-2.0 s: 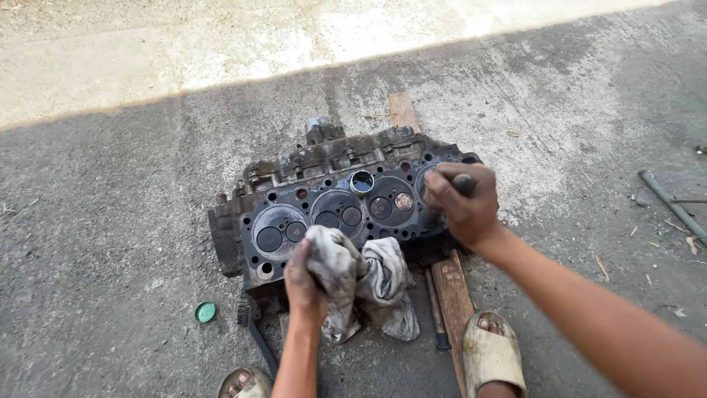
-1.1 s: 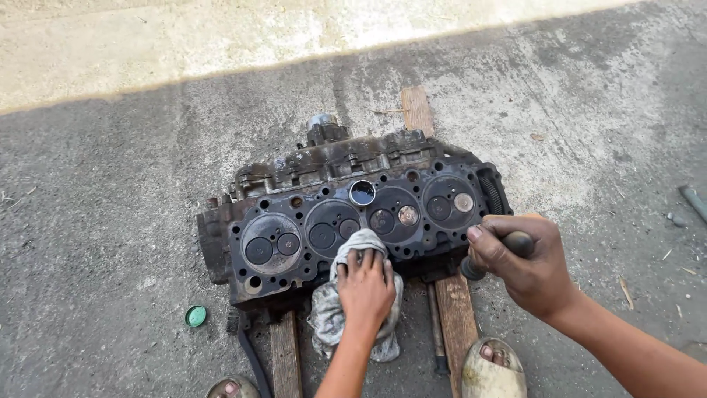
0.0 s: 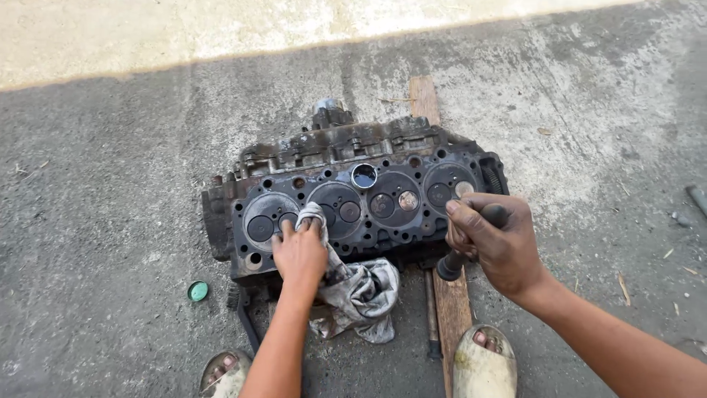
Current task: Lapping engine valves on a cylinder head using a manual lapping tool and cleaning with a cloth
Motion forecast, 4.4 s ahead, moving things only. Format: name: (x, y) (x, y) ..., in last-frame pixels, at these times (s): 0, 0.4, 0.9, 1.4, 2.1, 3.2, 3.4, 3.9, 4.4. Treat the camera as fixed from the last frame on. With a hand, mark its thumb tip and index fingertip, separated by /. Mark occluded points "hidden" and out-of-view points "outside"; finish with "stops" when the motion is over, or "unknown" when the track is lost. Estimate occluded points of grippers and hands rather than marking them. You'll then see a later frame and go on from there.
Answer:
grey stained cloth: (353, 290) (352, 293) (349, 290) (349, 299) (355, 295) (361, 302) (355, 295) (354, 301) (355, 323)
dark suction-cup lapping tool: (473, 241) (472, 240) (462, 239) (473, 240) (461, 230) (464, 222) (469, 221) (475, 231) (431, 204)
left hand: (314, 244)/(316, 227) (314, 252)/(326, 246) (314, 238)/(323, 227) (302, 258)/(308, 249) (318, 245)/(330, 229) (346, 277)/(355, 259) (332, 255)/(328, 238) (330, 273)/(335, 259) (347, 345)/(332, 318)
right hand: (453, 202)/(469, 248) (452, 198)/(468, 244) (443, 194)/(456, 240) (459, 195)/(471, 238) (443, 186)/(456, 228) (447, 185)/(455, 225) (455, 184)/(461, 221) (459, 194)/(466, 233) (445, 173)/(440, 207)

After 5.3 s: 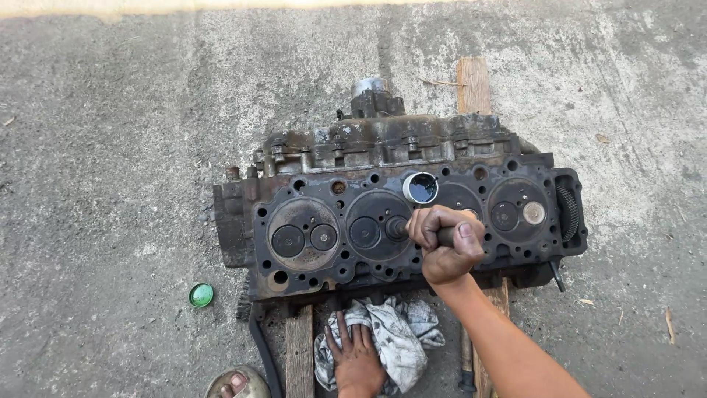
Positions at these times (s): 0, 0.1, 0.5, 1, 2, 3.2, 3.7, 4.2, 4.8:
grey stained cloth: (387, 341) (387, 341) (387, 341) (387, 341) (387, 341) (387, 341) (353, 332) (361, 340) (390, 327)
dark suction-cup lapping tool: (429, 232) (427, 234) (426, 233) (414, 225) (414, 220) (415, 281) (297, 295) (312, 305) (340, 303)
long-stemmed engine valve: hidden hidden hidden hidden hidden (332, 223) (288, 222) (311, 232) (343, 227)
left hand: (367, 361)/(359, 329) (367, 361)/(362, 327) (364, 360)/(360, 324) (366, 361)/(359, 323) (350, 312)/(342, 303) (403, 292)/(399, 258) (310, 284)/(310, 268) (327, 298)/(321, 270) (353, 293)/(350, 269)
right hand: (461, 227)/(439, 246) (461, 230)/(438, 249) (459, 232)/(441, 244) (445, 210)/(417, 231) (408, 195)/(420, 222) (455, 283)/(462, 299) (404, 316)/(392, 313) (374, 314)/(367, 319) (379, 299)/(372, 260)

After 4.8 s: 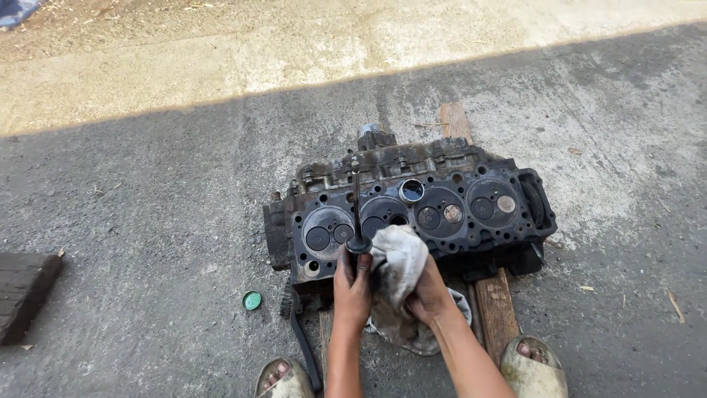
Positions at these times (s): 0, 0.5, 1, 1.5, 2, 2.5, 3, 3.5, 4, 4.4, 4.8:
grey stained cloth: (400, 282) (386, 278) (409, 278) (427, 282) (421, 284) (421, 281) (394, 257) (401, 248) (424, 271) (401, 270) (392, 273)
dark suction-cup lapping tool: (359, 268) (369, 275) (381, 283) (369, 282) (363, 281) (360, 286) (362, 287) (364, 287) (359, 287) (368, 281) (366, 297)
long-stemmed engine valve: (357, 214) (369, 214) (384, 226) (370, 223) (364, 221) (344, 222) (376, 203) (383, 214) (354, 203) (381, 217) (378, 219)
left hand: (367, 255)/(365, 245) (388, 277)/(371, 255) (387, 274)/(395, 264) (372, 271)/(382, 264) (365, 272)/(375, 264) (357, 263)/(363, 251) (377, 265)/(378, 235) (369, 263)/(383, 245) (352, 253)/(367, 245) (365, 259)/(378, 245) (363, 262)/(379, 243)
right hand: (389, 261)/(381, 235) (377, 261)/(371, 243) (412, 248)/(406, 233) (457, 244)/(440, 241) (450, 256)/(425, 245) (442, 252)/(435, 250) (413, 242)/(401, 240) (413, 226)/(395, 224) (441, 247)/(448, 229) (396, 267)/(389, 251) (385, 267)/(382, 255)

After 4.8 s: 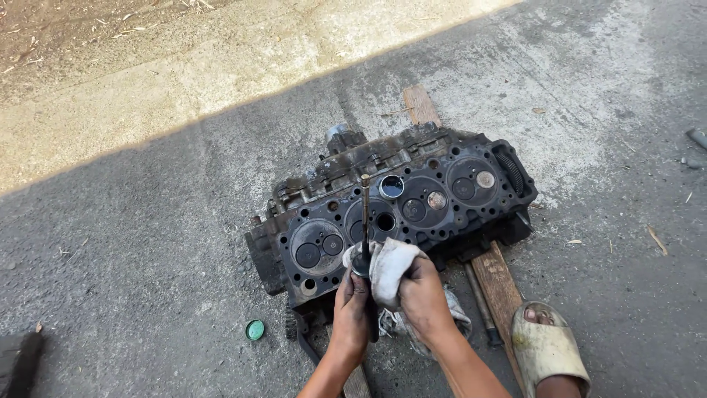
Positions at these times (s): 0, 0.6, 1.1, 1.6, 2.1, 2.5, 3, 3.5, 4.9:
grey stained cloth: (390, 276) (406, 270) (394, 268) (401, 275) (401, 272) (396, 274) (402, 273) (405, 274) (407, 282)
dark suction-cup lapping tool: (370, 307) (375, 312) (374, 314) (374, 316) (381, 298) (376, 303) (370, 326) (371, 330) (372, 344)
long-stemmed engine valve: (366, 227) (360, 223) (396, 226) (397, 247) (392, 232) (386, 234) (390, 240) (390, 239) (385, 246)
left hand: (360, 274)/(372, 250) (354, 265)/(373, 268) (383, 277)/(388, 266) (378, 289)/(392, 291) (373, 279)/(381, 272) (362, 276)/(376, 271) (363, 278)/(375, 280) (366, 280)/(379, 284) (369, 287)/(388, 295)
right hand: (382, 272)/(377, 260) (409, 258)/(400, 246) (387, 279)/(382, 256) (389, 275)/(383, 262) (389, 283)/(383, 272) (389, 287)/(383, 277) (397, 282)/(390, 274) stops

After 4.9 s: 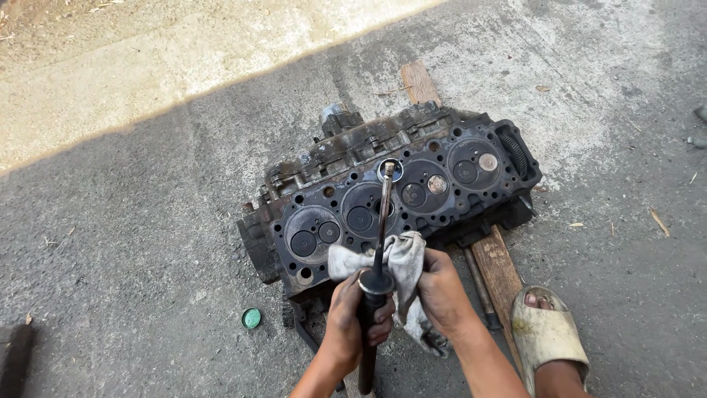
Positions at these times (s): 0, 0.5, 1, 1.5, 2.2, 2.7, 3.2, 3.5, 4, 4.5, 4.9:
grey stained cloth: (404, 271) (429, 288) (420, 280) (423, 279) (423, 281) (422, 279) (422, 277) (430, 280) (429, 282) (423, 277) (425, 277)
dark suction-cup lapping tool: (369, 335) (327, 333) (334, 323) (341, 324) (337, 325) (339, 327) (346, 319) (345, 318) (348, 319) (340, 333) (331, 335)
long-stemmed engine valve: (381, 234) (314, 212) (327, 208) (344, 211) (340, 214) (343, 215) (353, 207) (353, 204) (358, 205) (347, 219) (339, 225)
left hand: (365, 278)/(385, 285) (306, 267)/(336, 263) (314, 266)/(344, 264) (325, 269)/(347, 268) (324, 270)/(343, 272) (323, 273)/(344, 274) (330, 264)/(353, 265) (332, 264)/(353, 263) (336, 266)/(355, 266) (324, 276)/(345, 277) (320, 280)/(343, 284)
right hand: (396, 267)/(390, 264) (409, 239)/(421, 220) (385, 229)/(390, 214) (399, 223)/(401, 208) (398, 219)/(405, 217) (399, 210)/(406, 208) (399, 205)/(414, 208) (406, 218)/(427, 223) (414, 210)/(422, 218) (392, 219)/(394, 211) (398, 219)/(396, 216)

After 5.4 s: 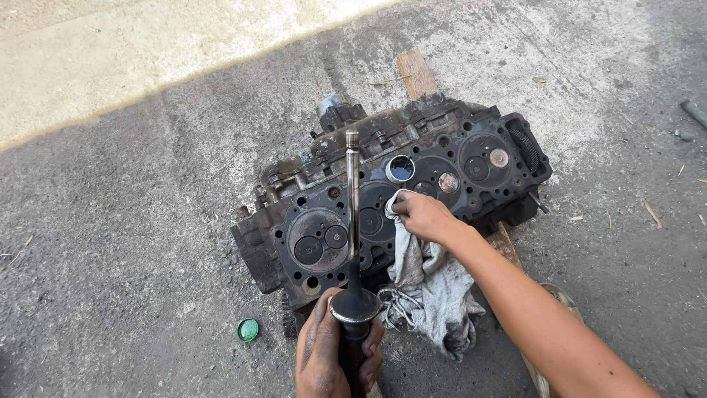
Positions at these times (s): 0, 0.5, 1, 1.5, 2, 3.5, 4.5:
dark suction-cup lapping tool: (355, 363) (357, 366) (349, 369) (355, 363) (361, 367) (370, 358) (369, 353)
long-stemmed engine valve: (353, 232) (365, 236) (350, 239) (355, 225) (365, 228) (382, 228) (370, 216)
left hand: (333, 298)/(355, 298) (337, 300)/(360, 303) (330, 304)/(354, 309) (335, 298)/(360, 297) (341, 300)/(368, 298) (351, 295)/(375, 295) (349, 289)/(372, 287)
right hand: (405, 217)/(396, 215) (404, 225)/(404, 211) (399, 227)/(394, 209) (429, 234)/(426, 219) (399, 240)/(409, 220) (402, 240)/(407, 221) (414, 237)/(413, 215)

